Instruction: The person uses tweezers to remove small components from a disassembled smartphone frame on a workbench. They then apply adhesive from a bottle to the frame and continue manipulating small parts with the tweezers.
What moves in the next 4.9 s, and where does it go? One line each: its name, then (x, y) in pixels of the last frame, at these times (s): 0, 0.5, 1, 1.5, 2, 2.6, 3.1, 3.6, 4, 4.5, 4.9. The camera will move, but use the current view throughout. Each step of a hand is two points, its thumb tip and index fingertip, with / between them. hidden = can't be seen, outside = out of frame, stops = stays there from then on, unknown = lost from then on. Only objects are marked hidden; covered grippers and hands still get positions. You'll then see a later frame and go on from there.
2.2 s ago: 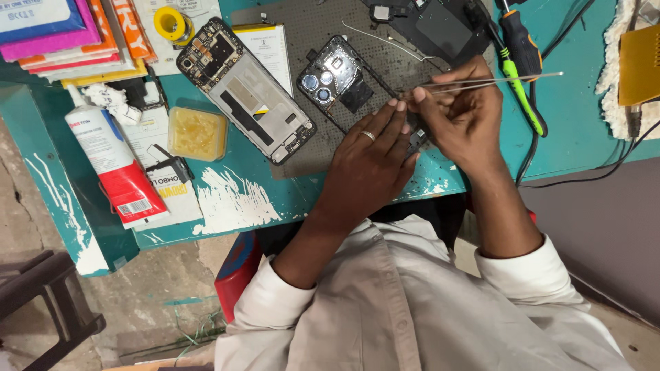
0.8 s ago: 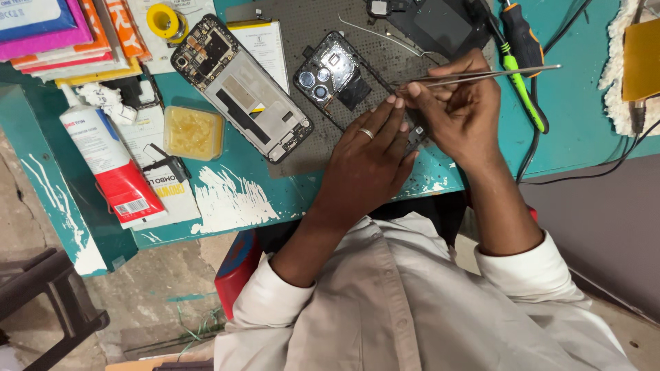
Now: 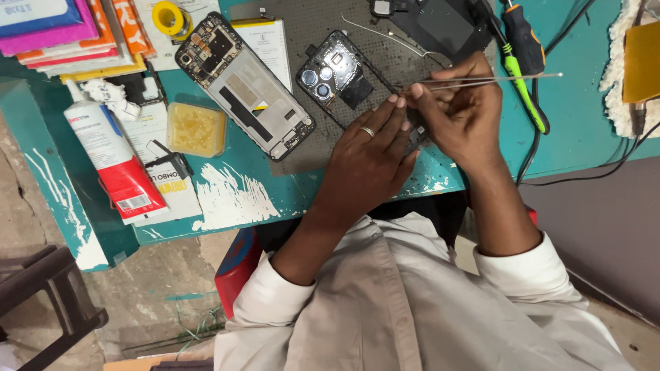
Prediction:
metal tweezers: (482, 80) (480, 80) (514, 59) (510, 71) (449, 101) (566, 67) (490, 61) (481, 65) (477, 67) (473, 62) (468, 59)
right hand: (419, 86)/(439, 79) (418, 84)/(439, 76) (448, 52)/(475, 47) (452, 64)/(472, 56) (417, 85)/(432, 80) (504, 59)/(522, 46) (428, 70)/(446, 58) (420, 78)/(439, 64) (418, 78)/(436, 66) (415, 70)/(433, 56) (411, 68)/(428, 56)

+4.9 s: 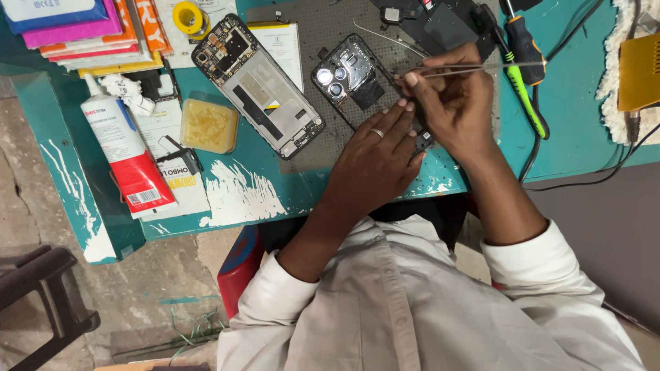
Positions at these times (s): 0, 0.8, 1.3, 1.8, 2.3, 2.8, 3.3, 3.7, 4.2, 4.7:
metal tweezers: (469, 69) (467, 48) (466, 47) (467, 52) stops
right hand: (414, 76)/(431, 65) (410, 66)/(425, 53) (408, 65)/(426, 52) (412, 69)/(427, 57) (409, 68)/(425, 55) (405, 70)/(423, 59) (409, 70)/(425, 58) (411, 67)/(427, 58) (407, 69)/(423, 58) (405, 71)/(421, 60)

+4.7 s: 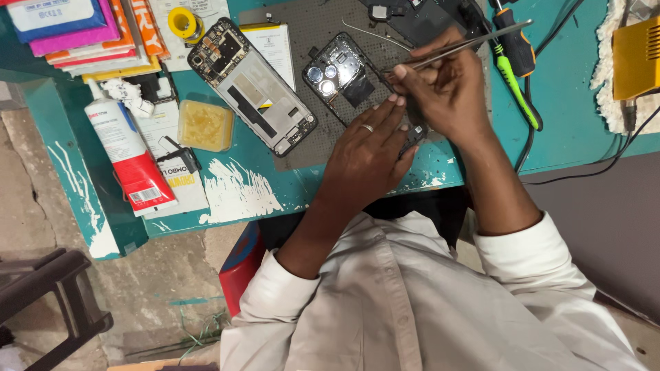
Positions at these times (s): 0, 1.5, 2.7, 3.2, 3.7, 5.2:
metal tweezers: (458, 47) (413, 75) (486, 27) (506, 37) (508, 55) (572, 47)
left hand: (414, 148)/(404, 130) (414, 145)/(402, 129) (417, 145)/(405, 129) (398, 134)/(397, 121) (381, 125)/(384, 118) (406, 82)/(407, 85)
right hand: (402, 69)/(417, 58) (415, 54)/(418, 51) (471, 45)/(480, 70) (509, 40)/(502, 27) (494, 59)/(492, 47) (546, 46)/(553, 35)

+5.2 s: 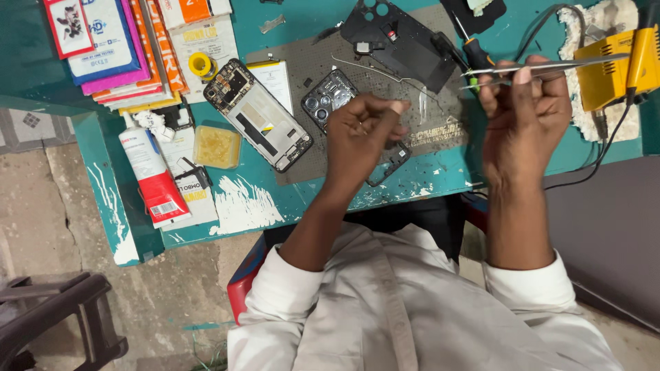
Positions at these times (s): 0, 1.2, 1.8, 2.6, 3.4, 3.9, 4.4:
metal tweezers: (547, 68) (528, 80) (531, 83) (498, 89) (486, 109) (460, 130) (459, 125)
black phone back frame with camera lenses: (356, 124) (356, 124) (356, 124) (354, 127) (364, 132) stops
left hand: (399, 107)/(400, 110) (404, 95)/(398, 93) (371, 83)/(358, 90) (380, 118)/(367, 132) (413, 182)/(394, 151) (409, 165)/(378, 114) (410, 165)/(379, 112)
right hand: (522, 69)/(528, 59) (510, 82)/(517, 74) (515, 82)/(517, 75) (481, 89)/(487, 78) (441, 112)/(453, 100) (420, 132)/(433, 120) (417, 128)/(430, 117)

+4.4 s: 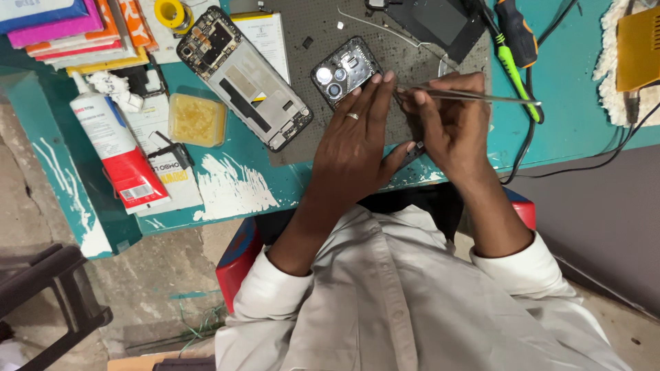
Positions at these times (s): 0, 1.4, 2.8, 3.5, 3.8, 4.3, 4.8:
metal tweezers: (468, 97) (478, 67) (465, 68) (463, 69) (464, 66) (461, 70) (463, 76)
left hand: (413, 139)/(385, 79) (417, 147)/(398, 107) (419, 149)/(405, 108) stops
right hand: (422, 97)/(438, 86) (422, 76)/(447, 63) (413, 75)/(436, 63) (412, 76)/(433, 64) (412, 75)/(435, 61) (410, 75)/(433, 64) (411, 79)/(435, 68)

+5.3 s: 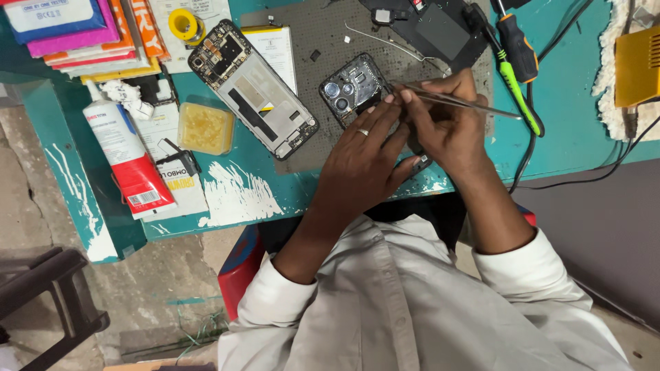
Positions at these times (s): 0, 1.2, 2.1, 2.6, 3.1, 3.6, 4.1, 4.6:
metal tweezers: (456, 101) (433, 116) (454, 73) (476, 68) (463, 47) (459, 48) (452, 48) (562, 57)
right hand: (407, 94)/(429, 88) (395, 94)/(418, 93) (405, 69)/(425, 65) (417, 73)/(442, 60) (408, 72)/(435, 51) (404, 76)/(426, 58) (397, 75)/(423, 55) (493, 72)/(539, 43)

